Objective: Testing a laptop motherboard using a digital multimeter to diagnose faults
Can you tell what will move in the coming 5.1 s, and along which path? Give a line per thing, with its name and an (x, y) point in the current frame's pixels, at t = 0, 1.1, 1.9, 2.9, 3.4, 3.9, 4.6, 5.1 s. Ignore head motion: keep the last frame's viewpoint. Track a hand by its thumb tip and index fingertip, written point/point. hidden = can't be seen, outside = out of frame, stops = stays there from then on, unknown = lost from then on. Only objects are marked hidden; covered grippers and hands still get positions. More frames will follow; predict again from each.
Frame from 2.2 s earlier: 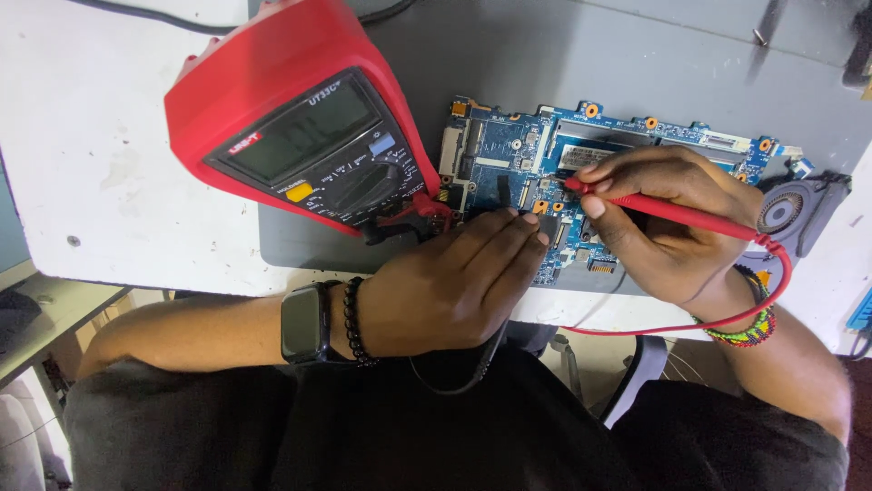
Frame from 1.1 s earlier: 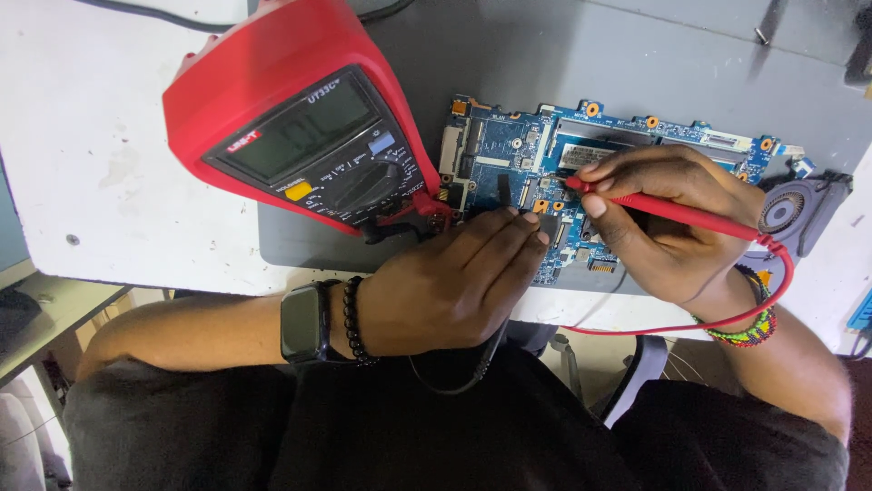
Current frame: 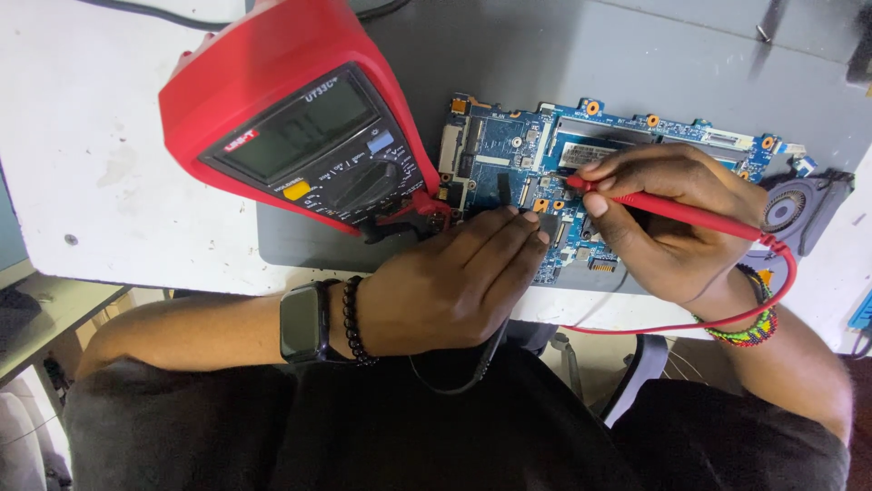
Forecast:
red multimeter test probe: (670, 207) (671, 209) (696, 202) (678, 187) (681, 157) (658, 162) stops
left hand: (536, 274)/(540, 237) (536, 275)/(540, 238) (533, 274)/(546, 239) (524, 270)/(537, 238) (521, 261)/(528, 234) (516, 261)/(524, 235) (518, 271)/(533, 236) (520, 272)/(529, 239)
right hand: (584, 189)/(606, 187) (587, 188)/(608, 186) (614, 177)/(636, 176) (598, 178)/(619, 171) (598, 142)/(624, 136) (588, 144)/(608, 145) (583, 141)/(606, 149) (579, 142)/(604, 147)

